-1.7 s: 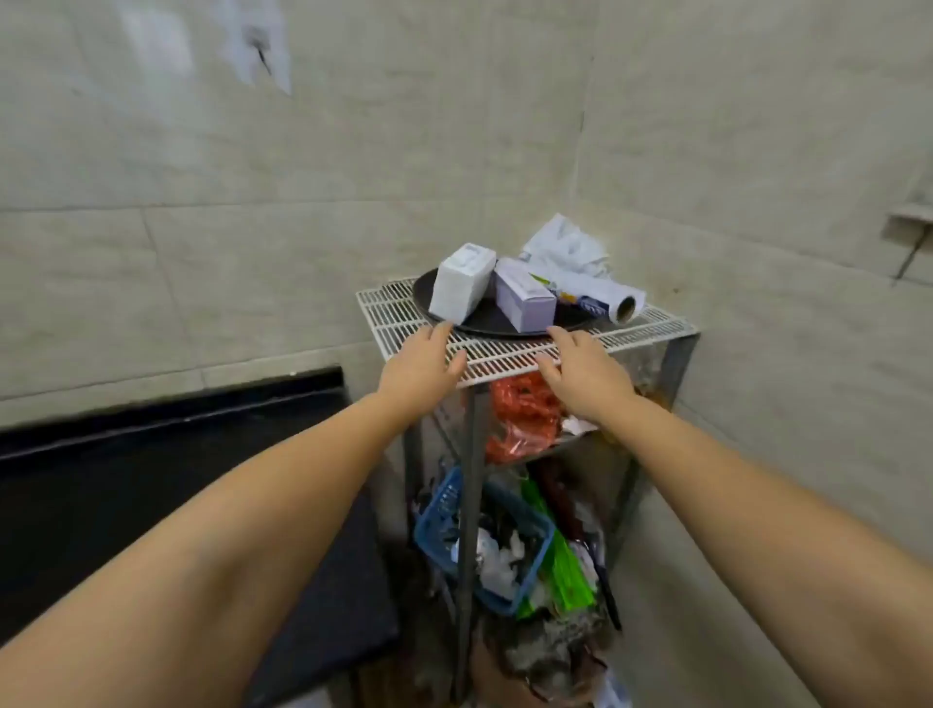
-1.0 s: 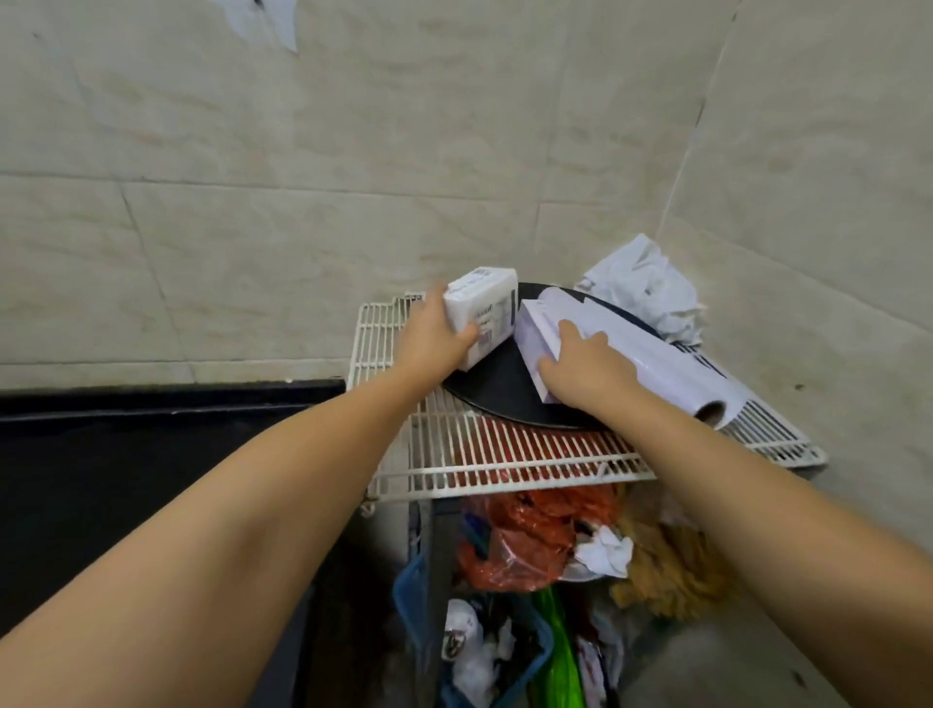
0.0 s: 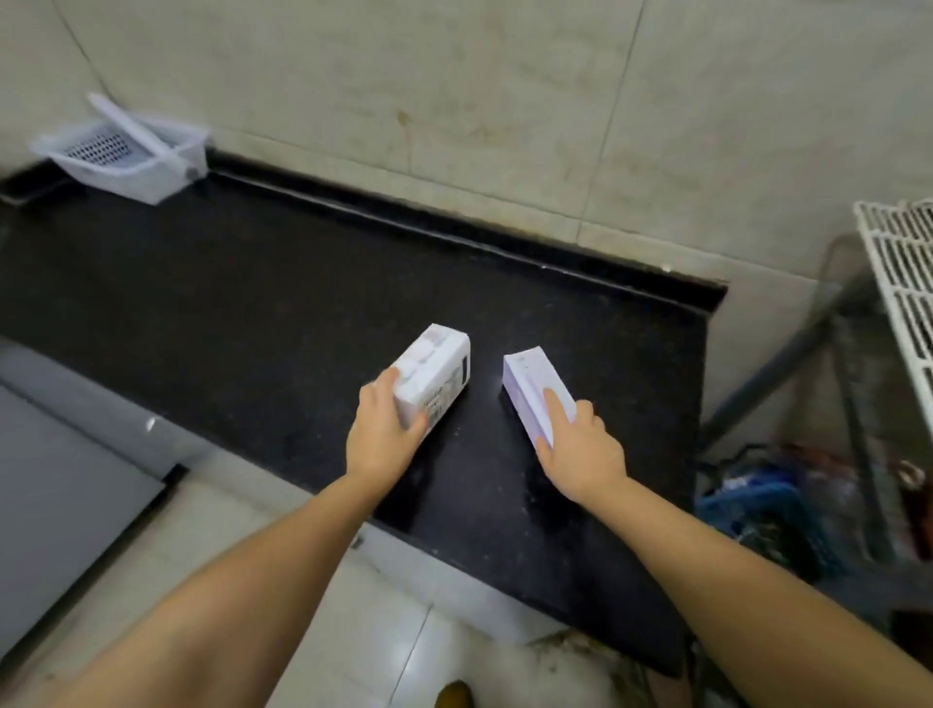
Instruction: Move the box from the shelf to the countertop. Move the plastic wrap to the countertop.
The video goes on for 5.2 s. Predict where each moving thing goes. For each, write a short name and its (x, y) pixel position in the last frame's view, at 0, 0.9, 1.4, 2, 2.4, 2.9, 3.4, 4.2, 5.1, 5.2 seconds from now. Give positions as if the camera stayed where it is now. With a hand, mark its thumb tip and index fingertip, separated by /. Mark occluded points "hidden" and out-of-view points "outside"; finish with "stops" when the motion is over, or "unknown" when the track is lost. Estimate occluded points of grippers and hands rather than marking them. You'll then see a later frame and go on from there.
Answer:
purple and white cardboard box: (536, 391) (533, 388) (533, 388) (533, 388) (539, 399) (547, 413) (545, 405) outside (26, 252) (56, 249)
thick long plastic wrap roll: outside outside outside outside outside (696, 343) (661, 401) (70, 393) (156, 248) (176, 251)
printed white paper wrapper: outside outside outside outside outside (700, 343) (664, 401) (56, 397) (146, 243) (167, 247)
left hand: (423, 410)/(395, 368) outside outside outside outside (541, 385)/(501, 380) (564, 400)/(505, 370) outside (30, 249)/(21, 231) (59, 248)/(57, 237)
right hand: (537, 435)/(550, 387) outside outside outside outside (662, 338)/(683, 311) (636, 401)/(652, 376) (57, 403)/(100, 356) (144, 254)/(171, 242) (163, 257)/(190, 245)

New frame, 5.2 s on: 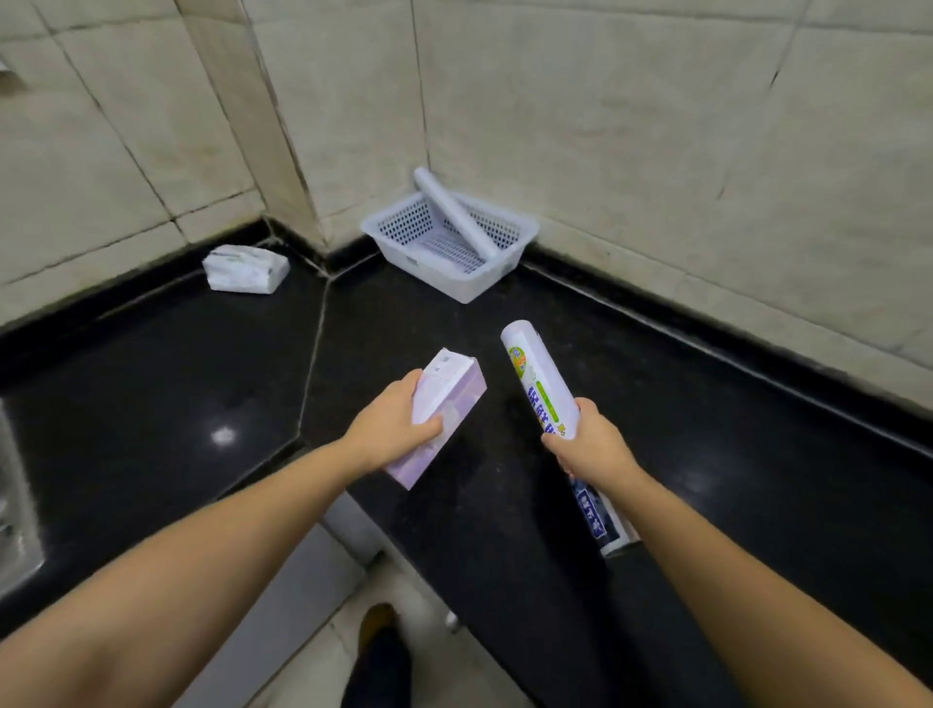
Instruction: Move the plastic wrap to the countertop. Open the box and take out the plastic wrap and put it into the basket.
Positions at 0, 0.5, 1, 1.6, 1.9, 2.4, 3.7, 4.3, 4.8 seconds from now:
purple and white cardboard box: (437, 415) (443, 360) (450, 345) (446, 312) (458, 309) (469, 298) (466, 313) (410, 379) (410, 379)
thick long plastic wrap roll: (567, 435) (540, 413) (542, 417) (553, 436) stops
printed white paper wrapper: (567, 435) (535, 405) (542, 435) (549, 439) stops
short white plastic film roll: hidden hidden hidden hidden hidden hidden hidden (487, 300) (450, 265)
left hand: (442, 416)/(432, 391) (435, 364)/(450, 329) (473, 352)/(479, 323) (460, 325)/(480, 290) (454, 317)/(474, 277) (463, 308)/(481, 255) (451, 311)/(479, 282) (454, 281)/(463, 278) (432, 241)/(439, 239)
right hand: (546, 436)/(568, 415) (506, 388)/(541, 374) (513, 362)/(556, 349) (473, 305)/(487, 286) (520, 313)/(512, 291) (515, 254)/(499, 257) (500, 299)/(494, 307) (520, 310)/(511, 310) (460, 258)/(459, 260)

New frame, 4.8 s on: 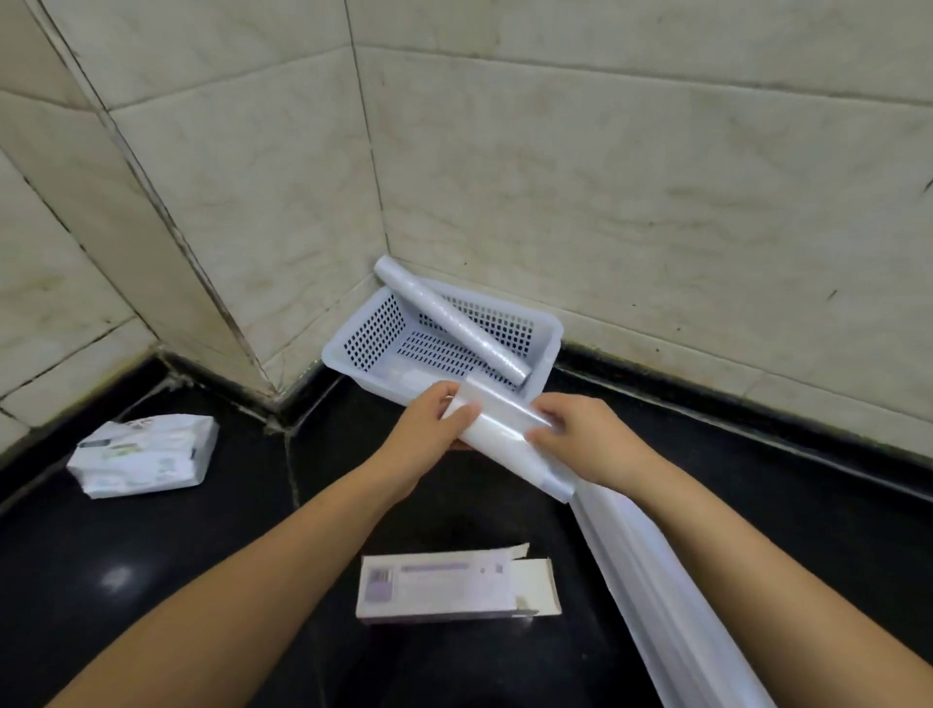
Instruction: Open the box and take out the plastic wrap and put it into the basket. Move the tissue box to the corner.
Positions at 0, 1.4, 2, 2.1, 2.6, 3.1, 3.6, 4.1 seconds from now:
thick long plastic wrap roll: (656, 591) (638, 587) (681, 435) (640, 380) (435, 334) (434, 340) (429, 330) (429, 330)
printed white paper wrapper: (668, 601) (668, 601) (638, 608) (628, 581) stops
short white plastic film roll: (510, 435) (428, 383) stops
left hand: (476, 405)/(480, 394) (580, 562)/(599, 548) (544, 520)/(563, 505) (497, 439)/(508, 424) (430, 386)/(413, 405) (430, 386)/(416, 399) (804, 484)/(789, 475) outside
right hand: (533, 431)/(537, 438) (622, 591)/(646, 532) (671, 451)/(687, 408) (630, 395)/(644, 350) (432, 346)/(435, 309) (459, 346)/(470, 311) (901, 523)/(883, 513) outside

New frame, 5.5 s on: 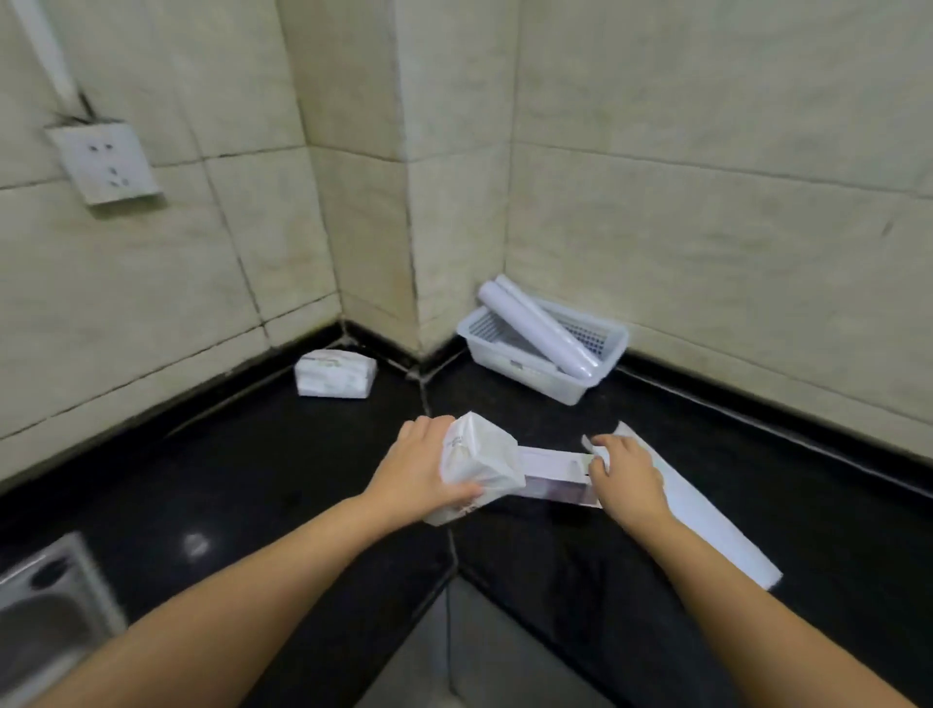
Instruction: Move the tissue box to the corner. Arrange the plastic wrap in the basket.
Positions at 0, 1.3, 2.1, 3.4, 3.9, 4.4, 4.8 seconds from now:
white rectangular tissue box: (475, 464) (301, 453) (326, 449) (333, 358) stops
short white plastic film roll: (528, 365) (528, 365) (528, 365) (528, 365) (528, 365) (513, 359) (544, 352)
crumpled soft white tissue pack: (335, 374) (315, 356) (306, 414) (319, 332) stops
left hand: (482, 490)/(460, 430) (288, 481)/(242, 433) (296, 452)/(282, 426) (411, 362)/(413, 354) (500, 331)/(510, 334) (503, 332)/(515, 339) (527, 361)/(532, 364)
right hand: (598, 460)/(594, 442) (330, 358)/(334, 364) (333, 422)/(336, 401) (479, 355)/(471, 357) (536, 356)/(532, 357) (527, 368)/(528, 365) (566, 347)/(555, 345)

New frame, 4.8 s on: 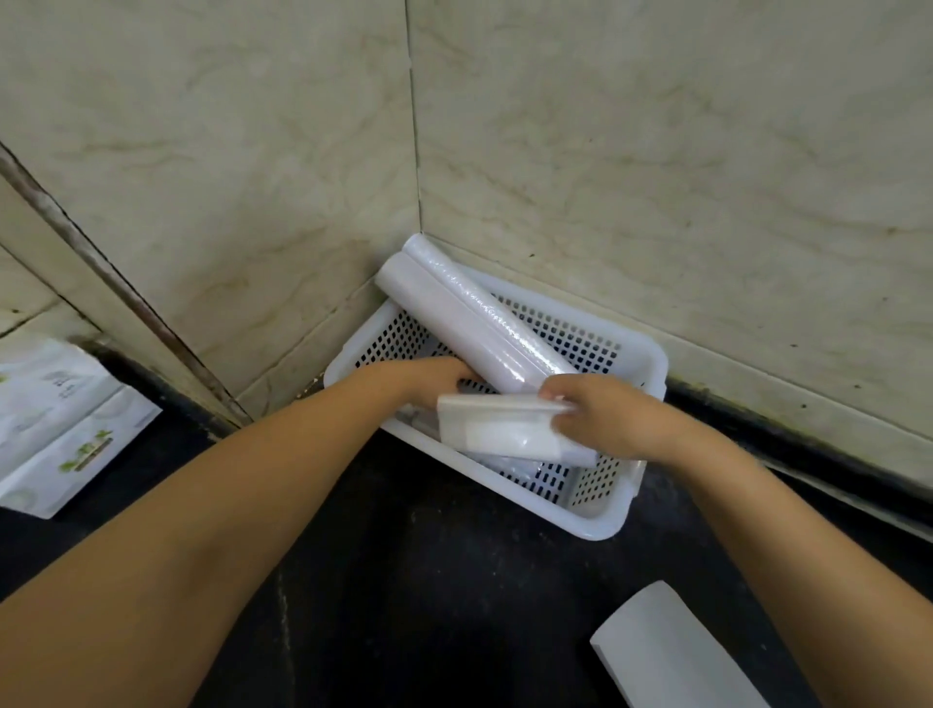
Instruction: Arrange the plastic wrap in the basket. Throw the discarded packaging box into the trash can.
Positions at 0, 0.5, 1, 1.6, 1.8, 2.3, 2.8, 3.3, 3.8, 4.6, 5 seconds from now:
thick long plastic wrap roll: (469, 336) (469, 336) (469, 336) (469, 336) (469, 336) (469, 336) (490, 341) (535, 256) (500, 316) (522, 346) (522, 346)
printed white paper wrapper: (674, 652) (674, 652) (674, 652) (674, 652) (674, 652) (674, 652) (674, 652) (674, 652) (674, 652) outside outside
short white plastic film roll: (510, 428) (510, 456) (503, 456) (523, 379) (430, 367) (472, 424) (490, 428) (483, 439) stops
short white plastic film roll: (488, 461) (484, 441) (479, 422) (481, 448) (474, 452) (468, 456) (468, 456) (468, 456) (468, 456) (468, 456) hidden
thin long plastic wrap roll: (493, 312) (493, 312) (493, 312) (493, 312) (493, 312) (493, 312) (493, 312) (510, 334) (491, 352) (496, 379) (496, 379)
left hand: (477, 411)/(486, 406) (441, 420)/(444, 414) (444, 431)/(447, 421) (430, 428)/(444, 429) (431, 427)/(425, 435) (442, 395)/(459, 377) (453, 406)/(482, 378) (497, 361)/(528, 311) (463, 386)/(493, 349) outside/(563, 696) outside
right hand: (554, 417)/(533, 418) (533, 469)/(540, 470) (489, 458)/(521, 450) (509, 380)/(518, 343) (469, 390)/(456, 370) (472, 424)/(472, 409) (494, 384)/(521, 348) (543, 305)/(562, 265) (534, 342)/(541, 323) outside outside

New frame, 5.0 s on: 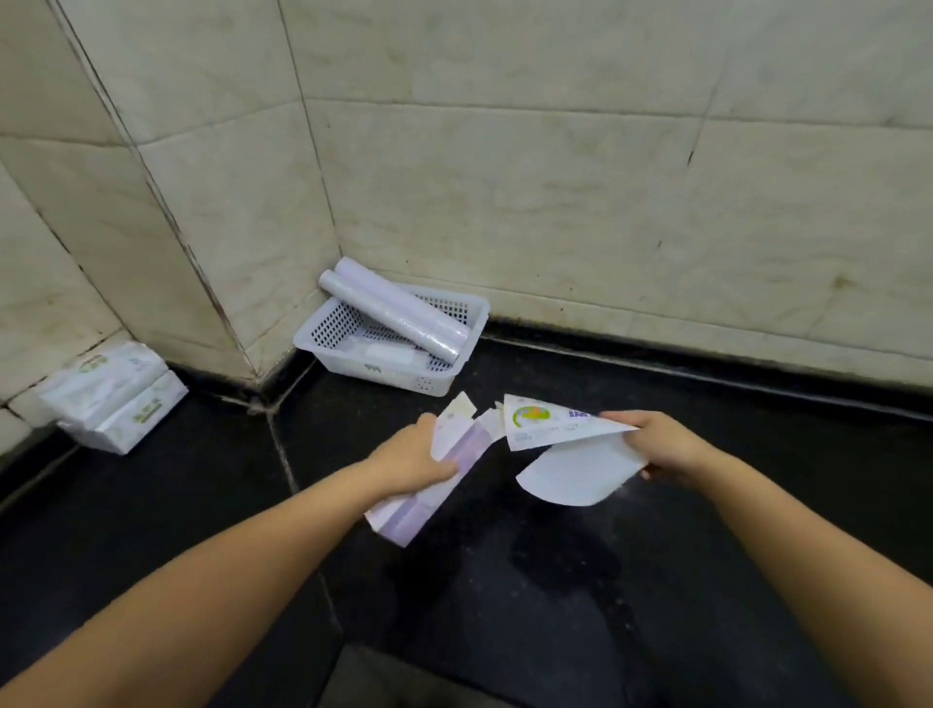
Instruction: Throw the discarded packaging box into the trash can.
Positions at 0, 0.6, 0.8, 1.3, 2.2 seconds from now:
purple and white cardboard box: (433, 472) (762, 626) outside hidden hidden
printed white paper wrapper: (574, 450) outside hidden hidden hidden
left hand: (458, 466)/(438, 434) (808, 640)/(782, 567) outside unknown
right hand: (630, 445)/(588, 437) outside unknown

